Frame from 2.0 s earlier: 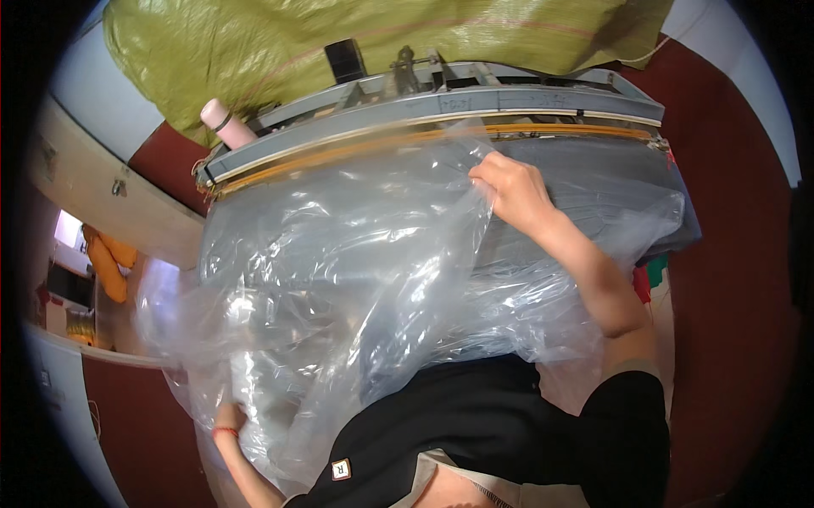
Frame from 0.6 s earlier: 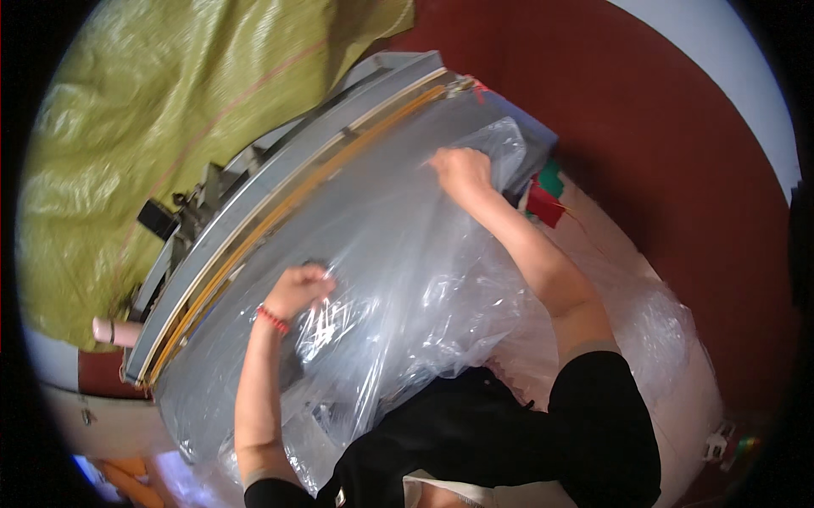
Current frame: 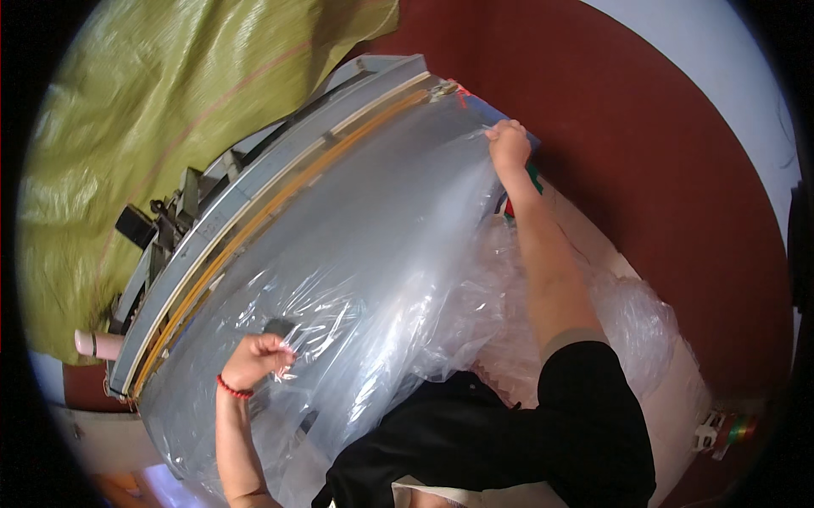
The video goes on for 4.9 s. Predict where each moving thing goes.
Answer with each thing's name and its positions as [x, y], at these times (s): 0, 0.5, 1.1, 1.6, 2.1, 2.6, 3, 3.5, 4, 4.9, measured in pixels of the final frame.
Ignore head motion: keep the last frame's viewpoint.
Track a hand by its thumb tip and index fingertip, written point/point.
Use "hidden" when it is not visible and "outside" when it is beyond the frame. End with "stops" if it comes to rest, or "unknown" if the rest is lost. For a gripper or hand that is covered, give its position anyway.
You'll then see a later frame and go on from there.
clear plastic sheet: [388, 305] [301, 354] [323, 340] [301, 313] [294, 315] [277, 358] [307, 388] [326, 359] [352, 333] [304, 377]
left hand: [289, 356]/[289, 354] [170, 373]/[177, 375] [199, 342]/[195, 342] [151, 360]/[157, 363] [147, 364]/[151, 364] [150, 397]/[147, 400] [199, 429]/[184, 427] [191, 387]/[178, 383] [275, 318]/[271, 320] [212, 405]/[195, 391]
right hand: [493, 132]/[501, 132] [507, 123]/[511, 122] [551, 105]/[548, 103] [407, 107]/[412, 109] [422, 102]/[428, 99] [263, 185]/[260, 165] [322, 231]/[329, 224] [468, 134]/[478, 134] [467, 137]/[476, 135] [473, 132]/[483, 130]

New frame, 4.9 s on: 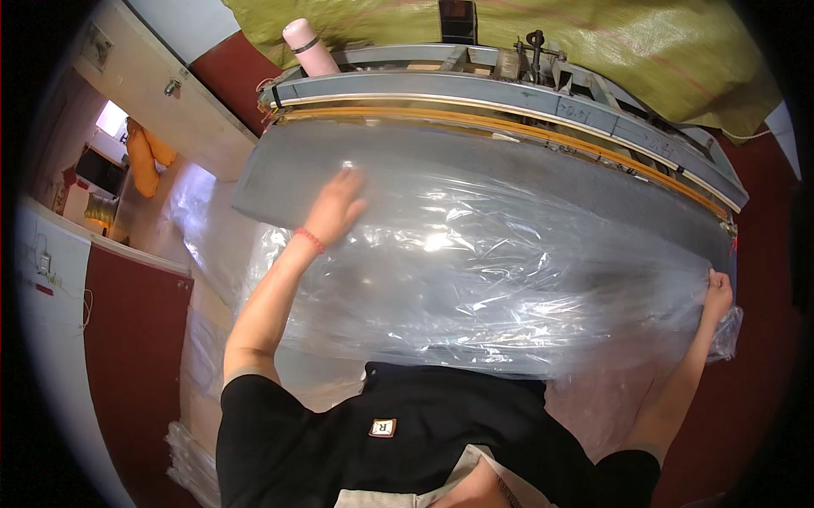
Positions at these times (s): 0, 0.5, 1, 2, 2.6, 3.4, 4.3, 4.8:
clear plastic sheet: [471, 273] [479, 266] [516, 250] [527, 248] [512, 276] [469, 274] [451, 279] [443, 290]
left hand: [366, 202]/[362, 176] [367, 154]/[363, 144] [324, 120]/[328, 126] [326, 118]/[324, 120] [449, 357]/[457, 343] [466, 177]/[462, 106] [438, 151]/[428, 144] [430, 254]/[433, 247]
right hand: [714, 270]/[717, 276] [721, 274]/[721, 279] [728, 230]/[726, 231] [729, 223]/[734, 226] [734, 291]/[734, 286] [489, 109]/[493, 104] [477, 164]/[472, 153] [560, 118]/[548, 126]

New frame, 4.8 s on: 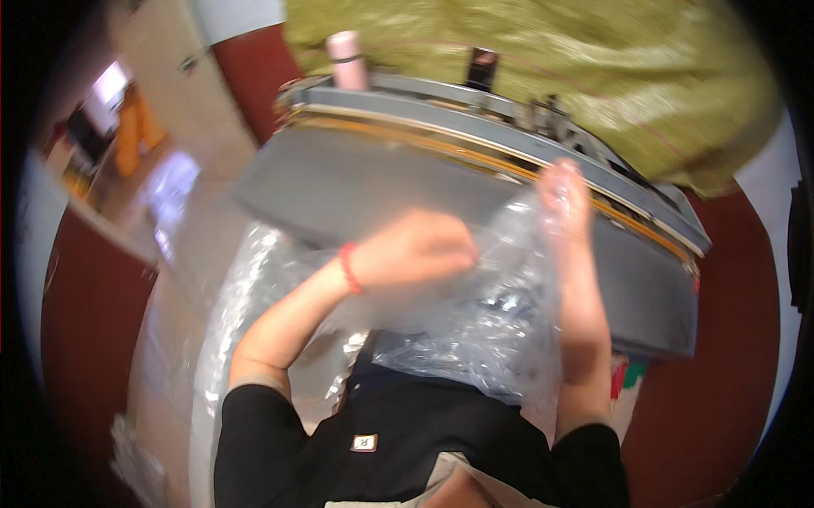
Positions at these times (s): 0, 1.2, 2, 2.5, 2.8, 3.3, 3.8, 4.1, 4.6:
clear plastic sheet: [464, 298] [416, 283] [537, 321] [581, 328] [505, 304] [478, 304] [450, 297] [463, 288] [482, 292]
left hand: [466, 263]/[467, 258] [291, 162]/[275, 150] [609, 365]/[620, 353] [587, 301]/[601, 279] [441, 309]/[453, 202] [277, 203]/[288, 189] [354, 207]/[361, 181] [373, 203]/[374, 177] [391, 170]/[385, 168]
right hand: [568, 169]/[558, 175] [696, 321]/[695, 325] [687, 302]/[681, 307] [688, 304]/[682, 310] [693, 308]/[688, 314] [693, 309]/[687, 315] [695, 309]/[689, 314] [697, 316]/[690, 320] [718, 349]/[713, 346]

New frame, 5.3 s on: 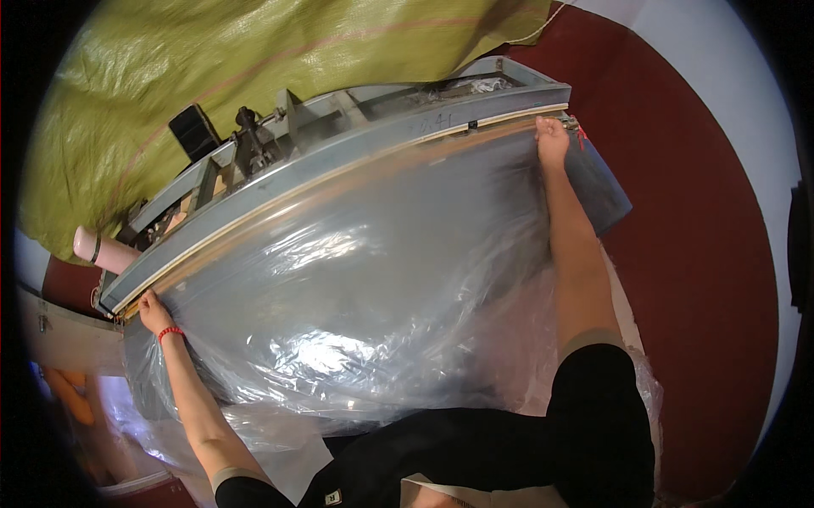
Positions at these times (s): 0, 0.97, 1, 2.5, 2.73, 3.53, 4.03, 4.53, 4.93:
clear plastic sheet: [369, 292] [389, 295] [391, 296] [359, 405] [329, 374] [440, 332] [481, 328] [338, 419] [345, 347]
left hand: [149, 287]/[153, 293] [134, 328]/[132, 326] [133, 332]/[132, 330] [155, 416]/[156, 411] [91, 353]/[89, 352] [434, 317]/[441, 291] [474, 448]/[503, 427] [104, 462]/[94, 442] [169, 410]/[155, 387]
right hand: [540, 119]/[540, 125] [555, 127]/[563, 123] [558, 129]/[566, 124] [666, 202]/[663, 208] [648, 186]/[647, 194] [618, 179]/[622, 181] stops

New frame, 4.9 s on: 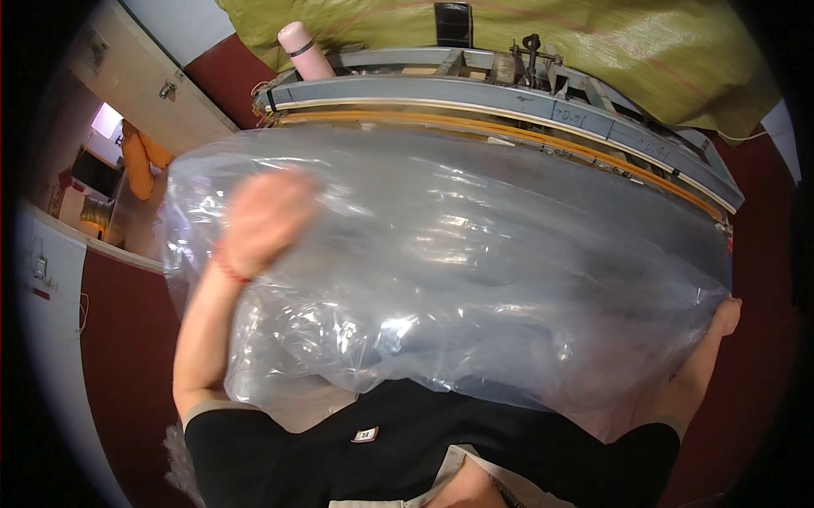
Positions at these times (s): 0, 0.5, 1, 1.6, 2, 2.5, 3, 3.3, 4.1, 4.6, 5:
clear plastic sheet: [439, 279] [455, 284] [496, 287] [518, 245] [510, 242] [508, 256] [424, 291] [436, 295] [493, 324] [521, 282] [531, 302]
left hand: [283, 206]/[291, 176] [353, 186]/[352, 166] [348, 144]/[343, 142] [290, 120]/[291, 130] [291, 119]/[292, 123] [297, 138]/[297, 135] [288, 207]/[285, 203] [291, 266]/[294, 260] [217, 249]/[220, 247] [257, 156]/[251, 151] [488, 173]/[490, 174]
right hand: [732, 296]/[734, 302] [732, 292]/[732, 298] [754, 313]/[749, 311] [716, 210]/[713, 216] [728, 221]/[726, 223] [740, 251]/[740, 253] [450, 155]/[453, 110] [429, 188]/[434, 184] [742, 297]/[742, 303] [727, 293]/[727, 301] [727, 291]/[729, 300]

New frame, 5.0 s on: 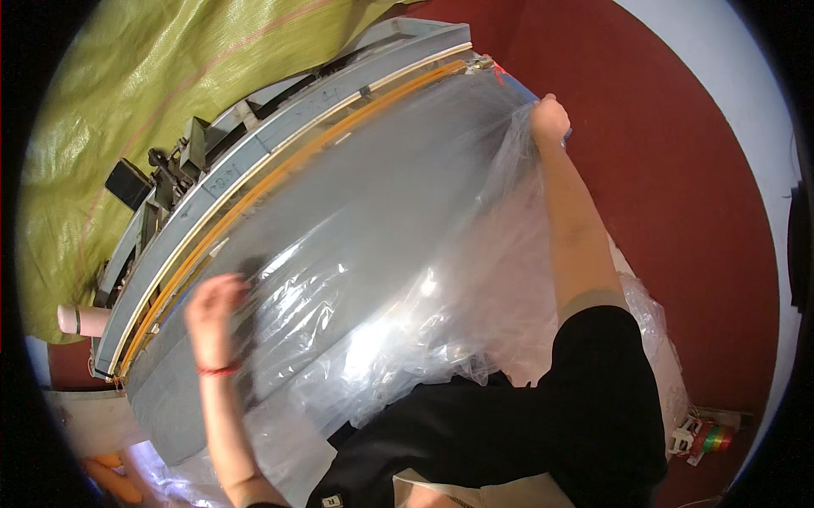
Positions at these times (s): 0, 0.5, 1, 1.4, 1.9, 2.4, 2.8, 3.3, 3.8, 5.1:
clear plastic sheet: [388, 298] [412, 289] [413, 289] [424, 294] [343, 341] [350, 358] [366, 323] [350, 338] [321, 299] [351, 322]
left hand: [224, 293]/[230, 288] [492, 206]/[483, 206] [493, 199]/[484, 188] [486, 204]/[490, 205] [192, 481]/[177, 412] [288, 456]/[295, 458] [255, 439]/[239, 433] [193, 356]/[183, 351] [140, 367]/[143, 367] [173, 336]/[181, 337]
right hand: [535, 102]/[545, 105] [531, 101]/[537, 103] [529, 99]/[536, 103] [528, 99]/[535, 102] [530, 96]/[538, 97] [530, 94]/[538, 96] [532, 94]/[540, 97] [585, 88]/[583, 90] [478, 66]/[482, 71] [573, 89]/[584, 88]

